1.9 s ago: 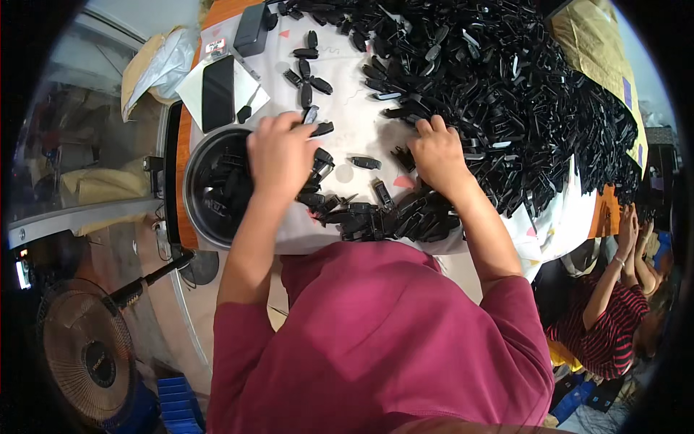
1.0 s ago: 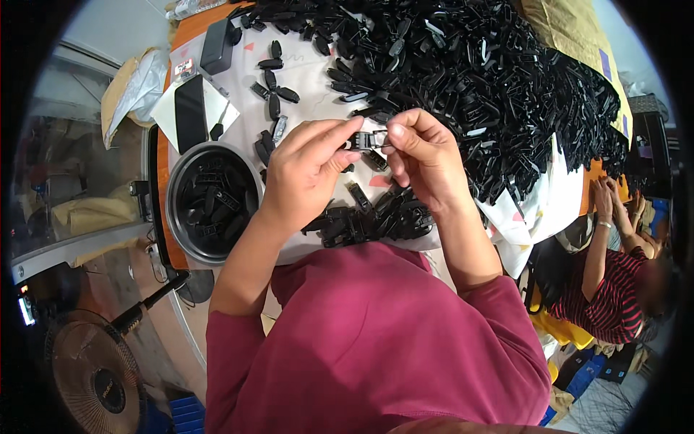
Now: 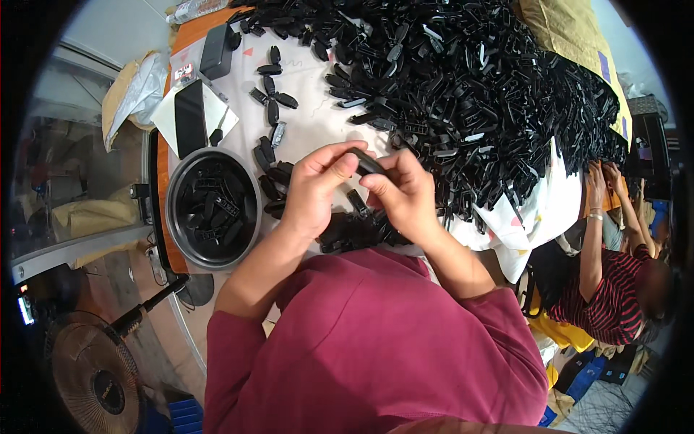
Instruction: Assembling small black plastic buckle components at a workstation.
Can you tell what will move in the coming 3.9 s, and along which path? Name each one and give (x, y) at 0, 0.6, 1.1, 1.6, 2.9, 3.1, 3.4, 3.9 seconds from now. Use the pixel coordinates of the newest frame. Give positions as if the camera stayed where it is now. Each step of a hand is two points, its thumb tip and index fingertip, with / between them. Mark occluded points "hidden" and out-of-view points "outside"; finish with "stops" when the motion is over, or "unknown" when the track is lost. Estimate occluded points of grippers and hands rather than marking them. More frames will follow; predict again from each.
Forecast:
black oval buckle cap: (272, 112) (275, 104) (349, 129) (361, 143) hidden hidden hidden hidden
black buckle frame: hidden (360, 116) (383, 109) (393, 141) hidden hidden hidden hidden
black oval buckle cap: hidden hidden hidden hidden hidden hidden (364, 126) (377, 133)
black buckle frame: hidden hidden hidden hidden hidden (354, 91) (392, 104) (404, 133)
left hand: (351, 155)/(361, 143) (277, 118)/(262, 113) (347, 112)/(355, 106) (368, 157)/(365, 125) (354, 131)/(343, 126) (352, 129)/(347, 127) (365, 120)/(364, 117) (374, 150)/(371, 118)
right hand: (365, 177)/(373, 171) (368, 121)/(369, 115) (374, 119)/(379, 94) (399, 142)/(396, 128) (359, 106)/(356, 101) (358, 100)/(359, 97) (399, 102)/(398, 81) (412, 142)/(411, 115)

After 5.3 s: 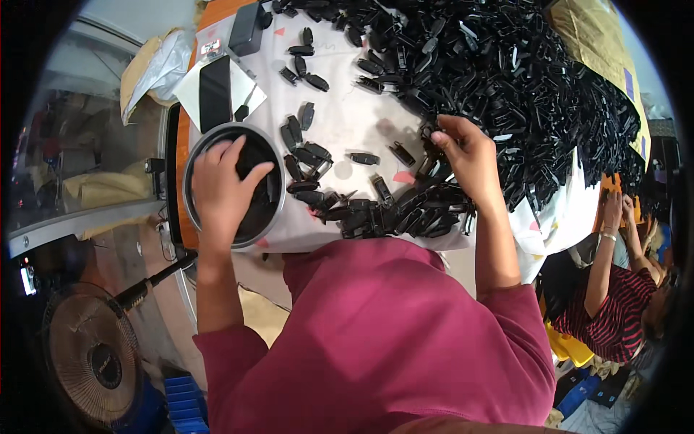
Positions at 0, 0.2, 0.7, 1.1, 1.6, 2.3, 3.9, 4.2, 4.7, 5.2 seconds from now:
black oval buckle cap: (307, 115) (305, 110) (367, 108) (382, 123) (404, 124) (400, 140) hidden hidden hidden hidden
black buckle frame: hidden (425, 121) (416, 124) (401, 130) (429, 130) (415, 150) hidden hidden hidden hidden
black oval buckle cap: (402, 154) (402, 154) (402, 154) (402, 154) (402, 154) hidden (411, 148) (408, 140) hidden hidden
black oval buckle cap: hidden hidden hidden hidden hidden hidden hidden hidden (322, 141) (375, 141)
left hand: (264, 160)/(245, 143) (306, 114)/(289, 111) (369, 119)/(364, 100) (381, 132)/(379, 111) (396, 139)/(398, 109) (390, 139)/(395, 125) (403, 157)/(412, 132) (410, 151)/(409, 125) (326, 120)/(328, 119) (384, 155)/(372, 142)
right hand: (435, 136)/(439, 119) (429, 121)/(430, 114) (419, 131)/(423, 117) (406, 144)/(396, 109) (433, 143)/(437, 118) (405, 161)/(409, 140) (443, 143)/(440, 152) (417, 149)/(420, 136) (400, 107)/(408, 102) (423, 114)/(419, 100)

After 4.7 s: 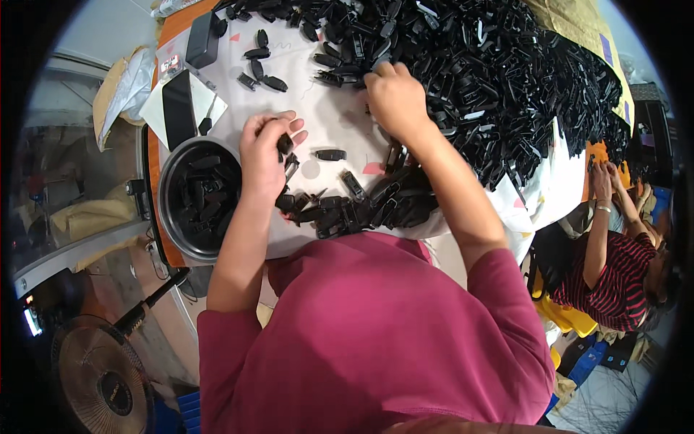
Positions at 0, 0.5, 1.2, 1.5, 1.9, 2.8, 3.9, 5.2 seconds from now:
black oval buckle cap: (285, 143) (339, 136) (361, 145) (362, 129) hidden hidden hidden hidden
black buckle frame: hidden (396, 102) (381, 146) (382, 132) hidden hidden hidden hidden
black oval buckle cap: (330, 155) hidden hidden hidden hidden (360, 98) (362, 116) hidden
black buckle frame: hidden hidden hidden hidden hidden (390, 95) (383, 111) hidden
left hand: (287, 121)/(289, 119) (350, 148)/(336, 137) (362, 156)/(362, 130) (371, 140)/(368, 118) (298, 149)/(298, 138) (353, 113)/(352, 91) (362, 135)/(362, 105) (269, 90)/(277, 74)
right hand: (364, 96)/(372, 90) (383, 101)/(379, 87) (393, 134)/(395, 145) (373, 142)/(383, 124) (355, 153)/(357, 143) (398, 108)/(389, 92) (400, 136)/(392, 105) (363, 100)/(356, 89)

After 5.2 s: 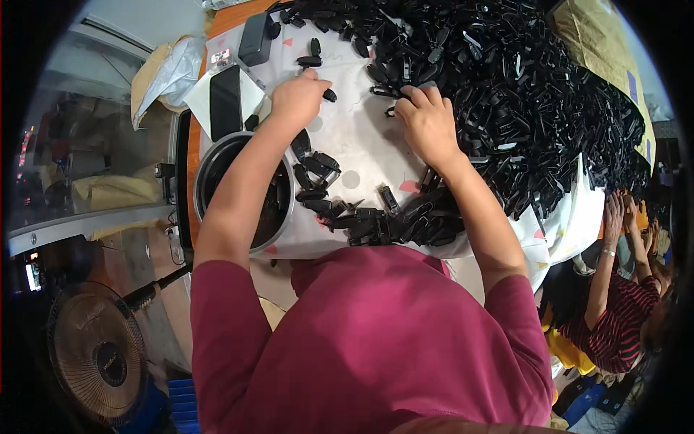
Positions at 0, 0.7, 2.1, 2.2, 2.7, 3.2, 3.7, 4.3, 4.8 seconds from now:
black oval buckle cap: (327, 94) (374, 111) hidden hidden hidden hidden hidden hidden hidden
black oval buckle cap: (299, 86) (299, 86) (298, 87) (299, 87) (312, 90) (393, 106) (400, 118) (250, 165) hidden
black buckle frame: hidden hidden (375, 91) (375, 95) (385, 100) (415, 114) (410, 125) hidden hidden
black oval buckle cap: (308, 75) (308, 75) (308, 75) (308, 75) (328, 75) (360, 80) stops
black buckle frame: hidden hidden hidden hidden hidden hidden hidden (413, 123) (405, 95)
left hand: (317, 96)/(325, 82) (379, 128)/(374, 99) (293, 72)/(290, 75) (297, 74)/(291, 79) (314, 87)/(300, 94) (395, 126)/(379, 112) (409, 131)/(405, 109) (256, 170)/(241, 158) (363, 86)/(348, 74)
right hand: (405, 118)/(400, 107) (412, 103)/(396, 94) (394, 101)/(388, 91) (383, 98)/(379, 89) (385, 113)/(387, 91) (416, 125)/(416, 99) (416, 143)/(415, 117) (418, 115)/(420, 108) (407, 99)/(403, 81)

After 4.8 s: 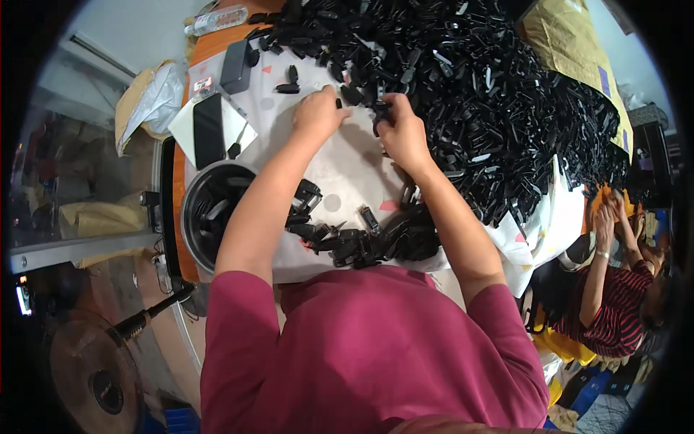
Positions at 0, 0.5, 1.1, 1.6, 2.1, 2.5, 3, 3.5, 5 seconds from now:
black oval buckle cap: (338, 103) (385, 127) (398, 140) (389, 150) hidden hidden hidden hidden hidden
black buckle frame: (382, 117) (393, 127) (405, 147) (396, 166) hidden hidden hidden hidden hidden
black oval buckle cap: (287, 89) (287, 89) (287, 89) (287, 89) (291, 89) (315, 120) (345, 125) (390, 146) hidden
left hand: (341, 111)/(326, 100) (366, 136)/(370, 122) (381, 155)/(378, 135) (381, 163)/(386, 142) (292, 95)/(290, 93) (304, 122)/(301, 117) (342, 131)/(338, 120) (385, 163)/(384, 138) (377, 159)/(376, 150)
right hand: (384, 121)/(379, 104) (392, 130)/(394, 118) (411, 159)/(410, 136) (391, 178)/(397, 152) (396, 143)/(399, 135) (419, 148)/(414, 136) (403, 147)/(398, 126) (418, 161)/(411, 136) (403, 127)/(409, 127)

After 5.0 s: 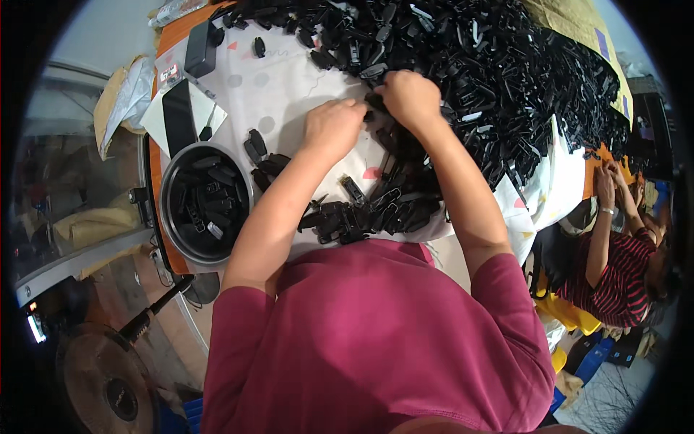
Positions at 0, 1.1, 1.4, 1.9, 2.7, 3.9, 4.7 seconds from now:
black oval buckle cap: (368, 115) (352, 119) (361, 134) hidden hidden hidden hidden
black buckle frame: (378, 86) (366, 124) (382, 134) hidden hidden hidden hidden
black oval buckle cap: hidden hidden hidden hidden (351, 109) (374, 125) hidden
black buckle frame: hidden hidden hidden (394, 95) (381, 100) (390, 134) hidden
left hand: (358, 125)/(356, 116) (360, 131)/(355, 105) (358, 140)/(358, 116) (244, 175)/(223, 156) (357, 122)/(356, 100) (371, 139)/(372, 110) (290, 166)/(285, 159)
right hand: (383, 89)/(391, 89) (379, 137)/(367, 108) (368, 145)/(378, 118) (398, 99)/(398, 89) (370, 108)/(389, 102) (393, 144)/(389, 113) (418, 85)/(417, 75)

